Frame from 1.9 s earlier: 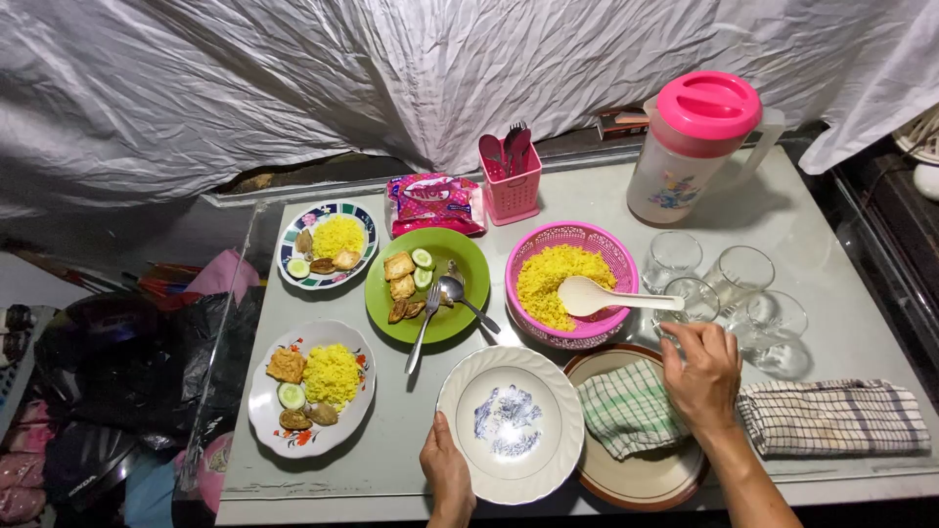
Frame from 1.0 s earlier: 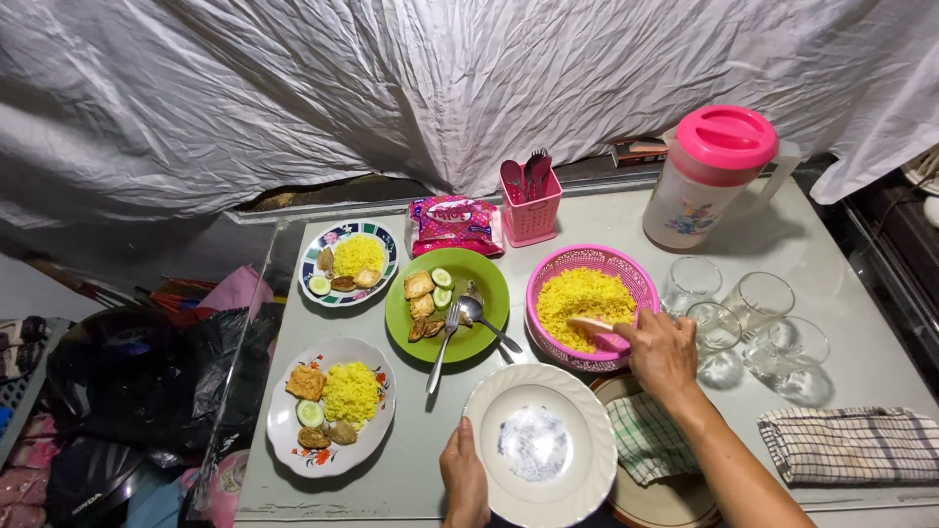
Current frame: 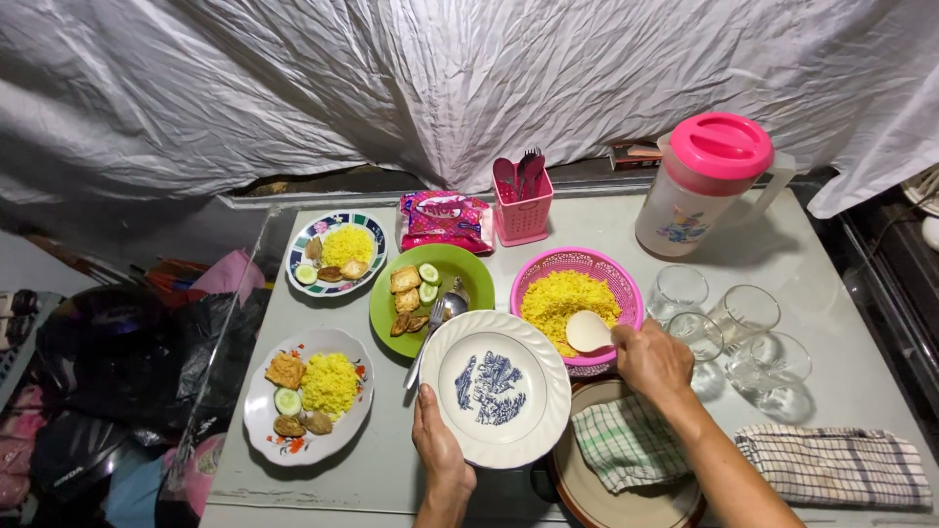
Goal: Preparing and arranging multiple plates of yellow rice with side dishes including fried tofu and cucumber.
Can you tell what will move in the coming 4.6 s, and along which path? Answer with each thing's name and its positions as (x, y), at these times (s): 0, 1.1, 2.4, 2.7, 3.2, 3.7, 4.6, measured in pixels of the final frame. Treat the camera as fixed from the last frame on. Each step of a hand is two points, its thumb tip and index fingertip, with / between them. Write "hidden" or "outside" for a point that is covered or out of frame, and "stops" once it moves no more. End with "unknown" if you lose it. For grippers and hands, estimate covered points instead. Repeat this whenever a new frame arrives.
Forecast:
white plate with blue pattern: (494, 389) (479, 354) (508, 320) (508, 325) (482, 335) stops
white plastic rice paddle: (600, 334) (587, 332) (548, 313) (556, 320) (604, 313) (589, 320) (607, 327)
left hand: (423, 387)/(439, 372) (412, 344)/(431, 335) (436, 299)/(458, 298) (433, 309)/(456, 305) (414, 324)/(432, 317) stops
right hand: (617, 344)/(613, 335) (617, 348)/(602, 337) (592, 348)/(578, 324) (603, 353)/(586, 331) (643, 327)/(628, 322) (621, 340)/(606, 330) (635, 352)/(635, 338)

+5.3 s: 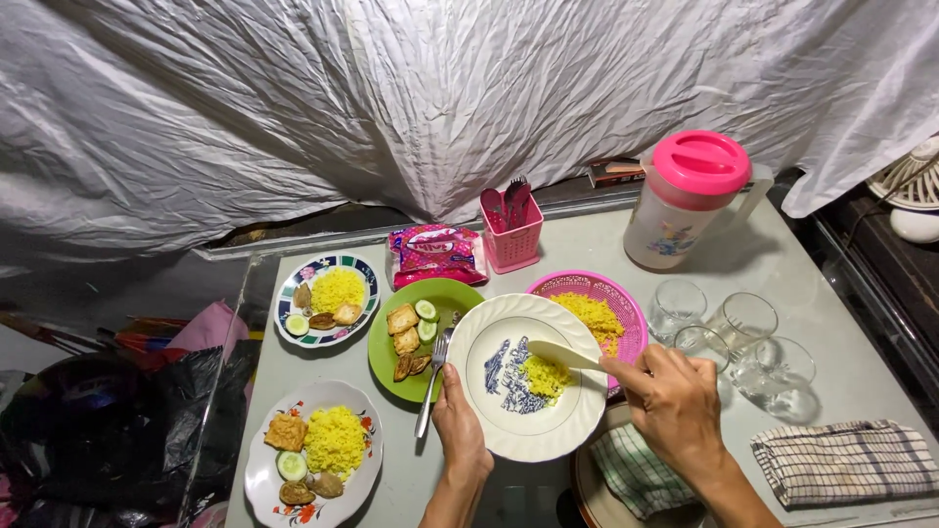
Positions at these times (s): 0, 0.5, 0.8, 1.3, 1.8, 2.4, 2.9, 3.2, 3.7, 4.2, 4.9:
white plate with blue pattern: (527, 377) (527, 377) (527, 381) (531, 381) (526, 374) (516, 371) (520, 371) (507, 377) (496, 385) (494, 380) (519, 378)
white plastic rice paddle: (575, 359) (577, 343) (573, 340) (580, 337) (579, 355) (572, 356) (560, 376) (616, 335) (593, 343) (612, 350) (595, 363)
left hand: (447, 367)/(470, 360) (444, 369)/(467, 358) (443, 370)/(466, 357) (446, 372)/(471, 361) (442, 368)/(465, 358) (437, 369)/(457, 360) (441, 370)/(461, 359) (435, 376)/(450, 362) (428, 382)/(443, 370) (427, 378)/(442, 365) (444, 371)/(464, 361)
right hand: (624, 384)/(603, 357) (624, 380)/(605, 355) (616, 375)/(598, 350) (624, 372)/(608, 342) (637, 391)/(612, 357) (627, 393)/(603, 364) (620, 413)/(590, 380) (663, 356)/(638, 338) (623, 352)/(606, 347) (629, 344)/(630, 344) (632, 382)/(626, 365)

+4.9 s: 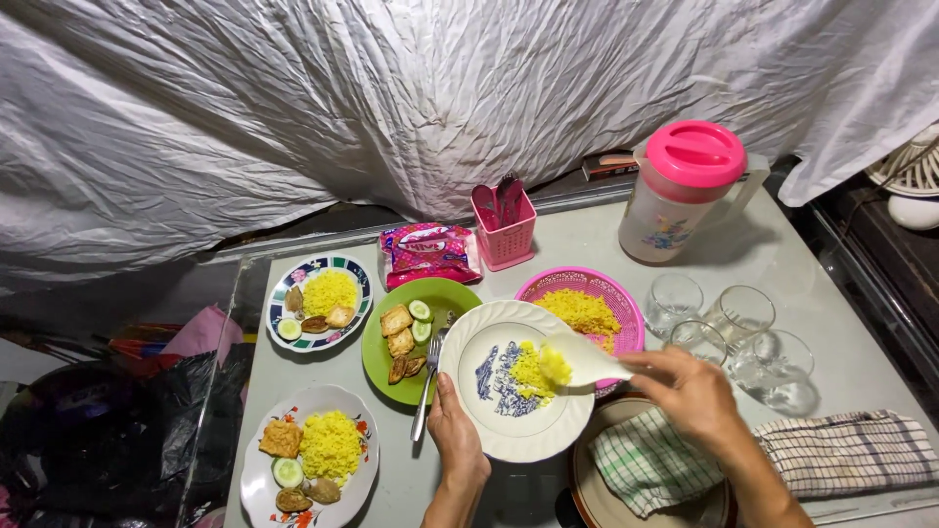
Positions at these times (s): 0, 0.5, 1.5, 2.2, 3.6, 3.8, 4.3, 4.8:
white plate with blue pattern: (516, 381) (525, 387) (491, 389) stops
white plastic rice paddle: (594, 364) (571, 351) (600, 341) (611, 346) (606, 334) (617, 333) (584, 342) (591, 359)
left hand: (440, 376)/(461, 365) (441, 381)/(463, 369) (422, 387)/(435, 376) stops
right hand: (632, 383)/(626, 366) (625, 378)/(600, 350) (641, 347)/(613, 341) (645, 363)/(643, 346) (651, 352)/(630, 332) (666, 339)/(639, 333) (609, 363)/(601, 338) (617, 367)/(609, 354)

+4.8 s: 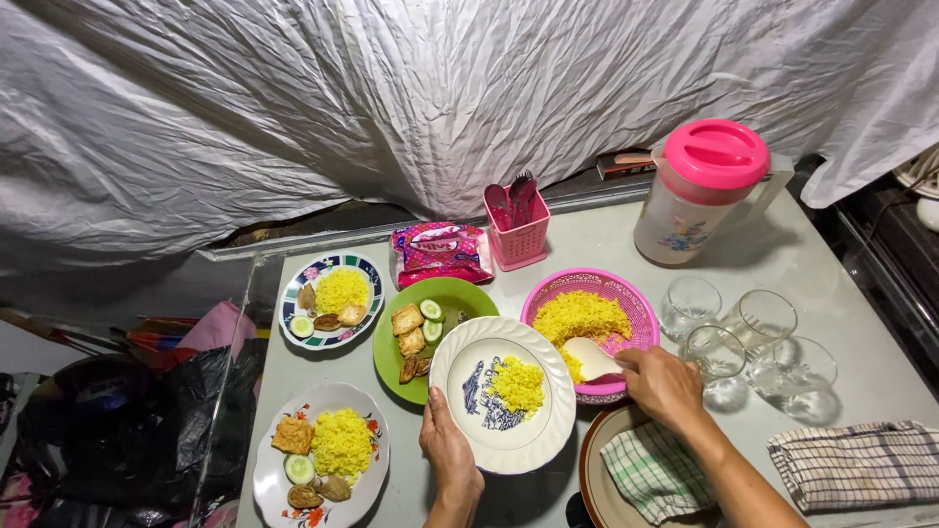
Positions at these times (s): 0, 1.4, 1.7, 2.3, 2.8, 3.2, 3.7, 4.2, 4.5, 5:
white plastic rice paddle: (602, 362) (587, 347) (614, 342) (616, 359) (622, 357) (564, 368) (554, 394) (615, 344) (587, 349) (594, 360)
right hand: (627, 370)/(620, 358) (636, 377)/(611, 352) (657, 352)/(633, 342) (649, 359)/(636, 355) (659, 379)/(654, 361) (619, 393)/(595, 375) (609, 408)/(585, 391) (661, 351)/(636, 343) (616, 358)/(603, 351) (628, 372)/(613, 363)

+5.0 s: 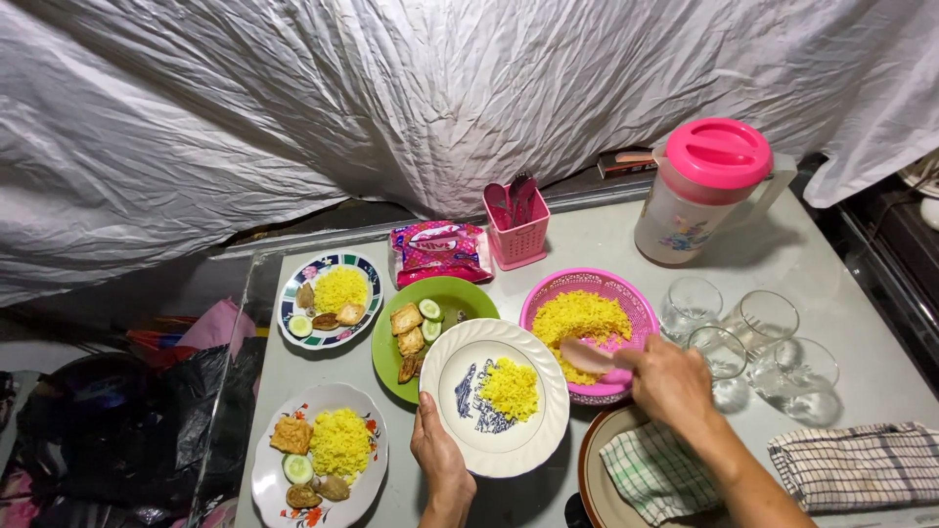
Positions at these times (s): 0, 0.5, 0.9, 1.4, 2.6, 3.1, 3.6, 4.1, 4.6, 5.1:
white plate with blue pattern: (494, 397) (494, 396) (494, 394) (495, 394) (493, 393) (511, 388) (515, 393) (489, 400) (489, 395) (500, 387)
white plastic rice paddle: (597, 358) (609, 350) (612, 349) (604, 361) (601, 358) (585, 368) (555, 380) (620, 346) stops
left hand: (422, 396)/(437, 382) (422, 395)/(436, 380) (421, 394)/(435, 381) (424, 392)/(438, 380) (423, 392)/(437, 381) (436, 382)/(453, 372) (435, 388)/(452, 378) (418, 398)/(432, 385) (419, 397)/(431, 385) (429, 386)/(444, 376)
right hand: (631, 370)/(617, 361) (632, 353)/(622, 343) (637, 358)/(627, 344) (631, 365)/(619, 353) (630, 365)/(618, 348) (629, 379)/(615, 359) (621, 407)/(589, 383) (657, 357)/(640, 341) (654, 355)/(637, 350) (655, 370)/(650, 356)

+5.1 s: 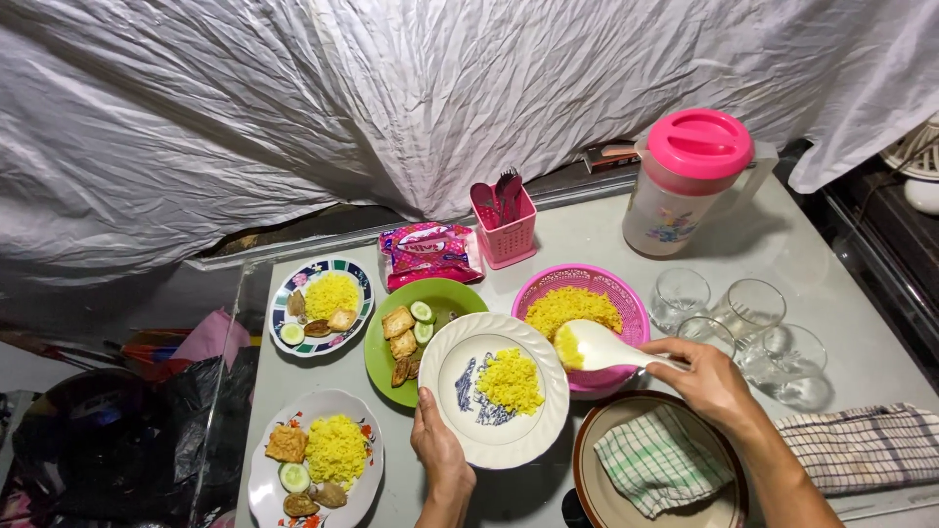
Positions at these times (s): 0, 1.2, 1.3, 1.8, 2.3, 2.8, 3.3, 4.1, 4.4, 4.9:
white plastic rice paddle: (609, 351) (560, 353) (585, 332) (590, 346) (597, 357) (556, 380) (545, 377) (604, 323) (582, 342) (602, 357)
right hand: (647, 368)/(642, 354) (601, 371)/(584, 357) (634, 355)/(611, 331) (630, 346)/(606, 342) (619, 368)/(620, 355) (594, 395)/(585, 375) (599, 396)/(578, 373) (649, 343)/(635, 326) (605, 349)/(604, 344) (633, 358)/(622, 353)

